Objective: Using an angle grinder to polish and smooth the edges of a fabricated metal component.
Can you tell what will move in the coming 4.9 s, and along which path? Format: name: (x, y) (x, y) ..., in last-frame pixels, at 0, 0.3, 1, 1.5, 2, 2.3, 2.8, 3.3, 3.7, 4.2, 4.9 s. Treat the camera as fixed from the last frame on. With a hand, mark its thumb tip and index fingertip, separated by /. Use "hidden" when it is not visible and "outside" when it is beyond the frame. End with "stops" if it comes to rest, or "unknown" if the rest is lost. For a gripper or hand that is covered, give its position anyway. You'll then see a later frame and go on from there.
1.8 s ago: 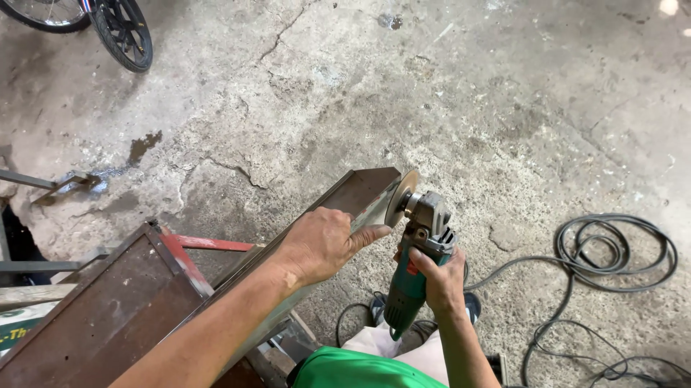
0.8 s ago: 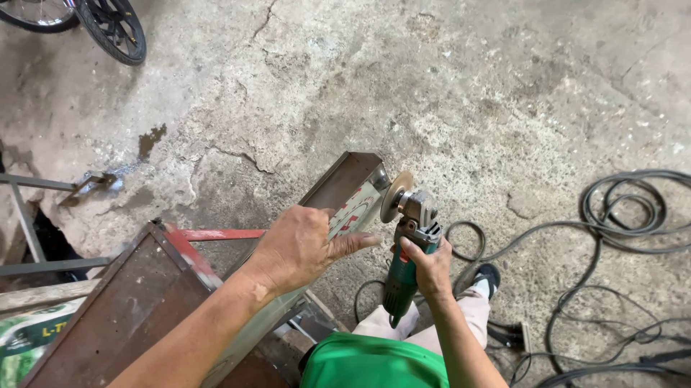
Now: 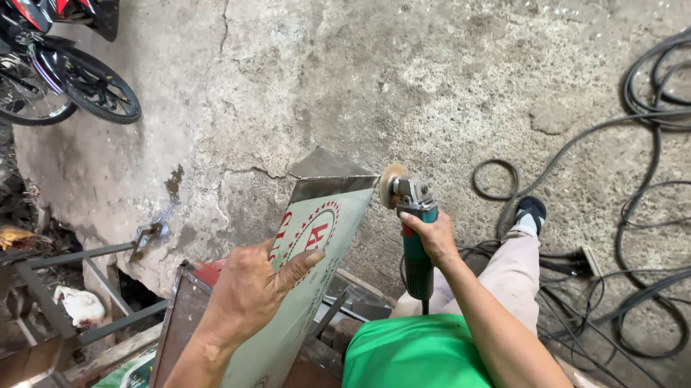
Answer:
long folded stainless steel panel with printed film: (289, 296) (289, 299) (290, 296) (290, 294) (286, 298) (284, 302) (284, 305) (283, 309) (269, 334) (269, 333) (225, 380)
teal angle grinder with thin tan-green disc: (415, 228) (414, 235) (413, 234) (412, 232) (411, 232) (411, 231) (410, 231) (409, 231) (406, 234) (410, 237) (483, 174)
left hand: (317, 257)/(306, 268) (312, 255)/(300, 270) (311, 252)/(303, 268) (312, 253)/(305, 269) (314, 250)/(299, 266) (314, 251)/(303, 262) (313, 250)/(299, 270) (317, 252)/(300, 273) (331, 259)/(297, 270) (356, 291)/(310, 286) (293, 236)/(266, 257)
right hand: (406, 218)/(411, 216) (403, 222)/(409, 218) (405, 224)/(408, 219) (404, 226)/(407, 221) (400, 230)/(405, 222) (401, 229)/(407, 220) (399, 232)/(406, 219) (397, 236)/(403, 224) (383, 241)/(400, 229) (398, 246)/(396, 216) (485, 129)/(466, 131)

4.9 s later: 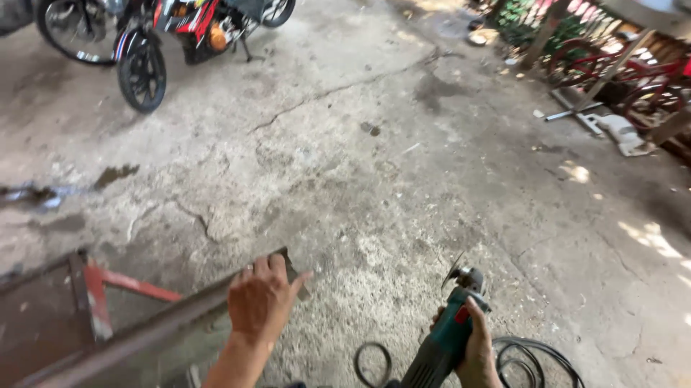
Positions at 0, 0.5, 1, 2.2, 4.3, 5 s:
long folded stainless steel panel with printed film: (151, 345) outside (113, 387) outside (242, 367) (242, 367)
teal angle grinder with thin tan-green disc: (450, 332) (456, 334) (405, 329) outside outside outside
left hand: (308, 273)/(275, 271) (259, 309)/(225, 302) (263, 305)/(233, 304) (286, 308)/(283, 314) outside outside
right hand: (471, 301)/(452, 297) (422, 305)/(414, 313) (346, 326)/(348, 337) (362, 315)/(359, 318) unknown

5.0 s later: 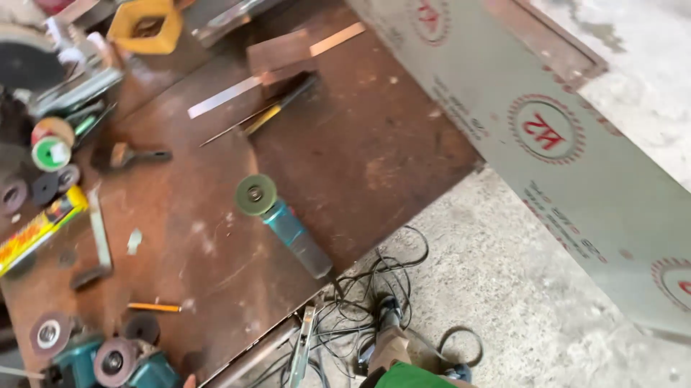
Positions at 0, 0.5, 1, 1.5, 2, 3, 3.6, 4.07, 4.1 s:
long folded stainless steel panel with printed film: (540, 135) (540, 135) (540, 135) (540, 135) (540, 135) (650, 70) (649, 75) (651, 69) (651, 70)
teal angle grinder with yellow-backed flap disc: (142, 370) (320, 273) outside outside (555, 220) (465, 189) (464, 186) (469, 183) (470, 183)
left hand: (192, 350)/(163, 368) (345, 331)/(319, 311) outside/(667, 360) (583, 312)/(587, 293) (656, 86)/(677, 54) outside/(690, 76) outside/(685, 82) outside/(679, 78) outside/(680, 79)

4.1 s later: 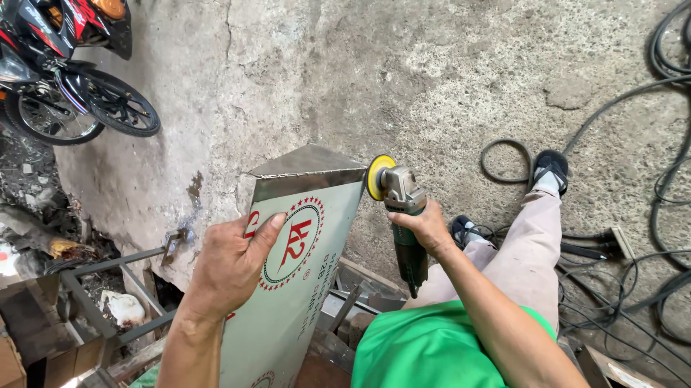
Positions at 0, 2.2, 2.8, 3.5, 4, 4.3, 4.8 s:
long folded stainless steel panel with printed film: (279, 291) outside outside outside (271, 313) (293, 312) (212, 375)
teal angle grinder with yellow-backed flap disc: (406, 221) hidden hidden (440, 207) (431, 220) (431, 231) (429, 237)
left hand: (283, 216)/(275, 259) (234, 368)/(218, 387) (216, 380)/outside (190, 373)/(192, 369) (283, 282)/(296, 277) (291, 263)/(306, 269) (274, 231)/(276, 252)

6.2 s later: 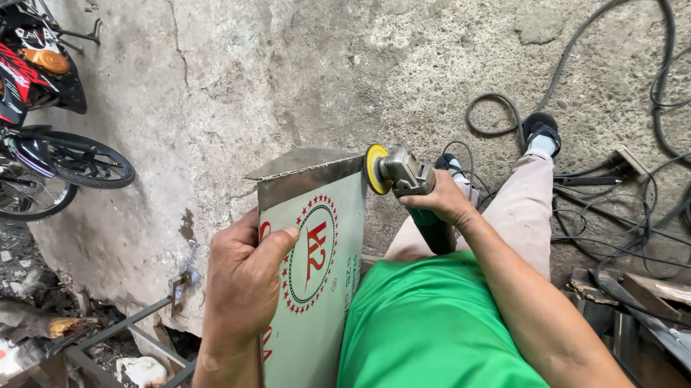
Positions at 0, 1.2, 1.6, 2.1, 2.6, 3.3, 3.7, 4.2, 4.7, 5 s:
long folded stainless steel panel with printed film: (308, 286) (304, 284) (303, 283) (308, 283) (306, 281) (307, 288) (308, 285) (308, 288) (302, 302) (304, 305)
left hand: (289, 234)/(304, 231) (290, 237)/(308, 234) (288, 241)/(307, 232) (291, 237)/(308, 232) (291, 238)/(307, 233) (289, 239)/(307, 234) (291, 238)/(309, 223) (292, 236)/(308, 242) stops
right hand: (406, 202)/(406, 184) (404, 201)/(411, 183) (403, 201)/(411, 182) (401, 199)/(413, 182) (400, 196)/(412, 178) (399, 196)/(415, 182) (398, 196)/(414, 181) (395, 198)/(410, 182) (394, 200)/(412, 183) (382, 207)/(406, 185)

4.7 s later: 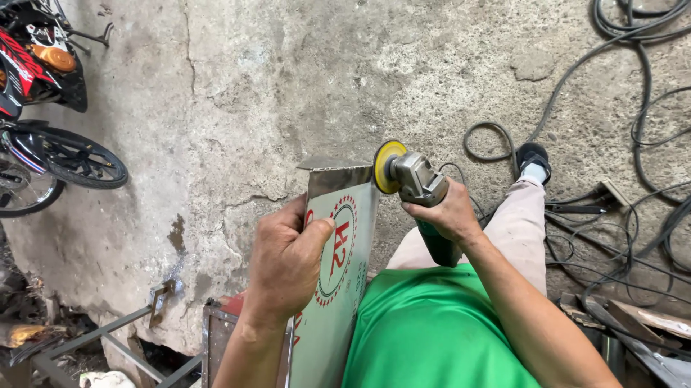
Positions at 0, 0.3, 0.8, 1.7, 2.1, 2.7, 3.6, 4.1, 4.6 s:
long folded stainless steel panel with printed film: (329, 286) (331, 289) (333, 287) (335, 284) (334, 282) (334, 286) (328, 300) (332, 299) (335, 297)
left hand: (325, 225)/(339, 231) (328, 225)/(337, 232) (330, 227)/(338, 236) (326, 228)/(342, 231) (324, 228)/(342, 228) (323, 231)/(339, 235) (329, 255)/(352, 223) (327, 258)/(350, 228) (330, 257)/(351, 232)
right hand: (406, 210)/(423, 195) (397, 214)/(419, 194) (402, 216)/(419, 195) (403, 222)/(414, 197) (410, 225)/(418, 203) (405, 231)/(412, 204) (405, 239)/(412, 201) (402, 241)/(410, 202) (408, 232)/(415, 198)

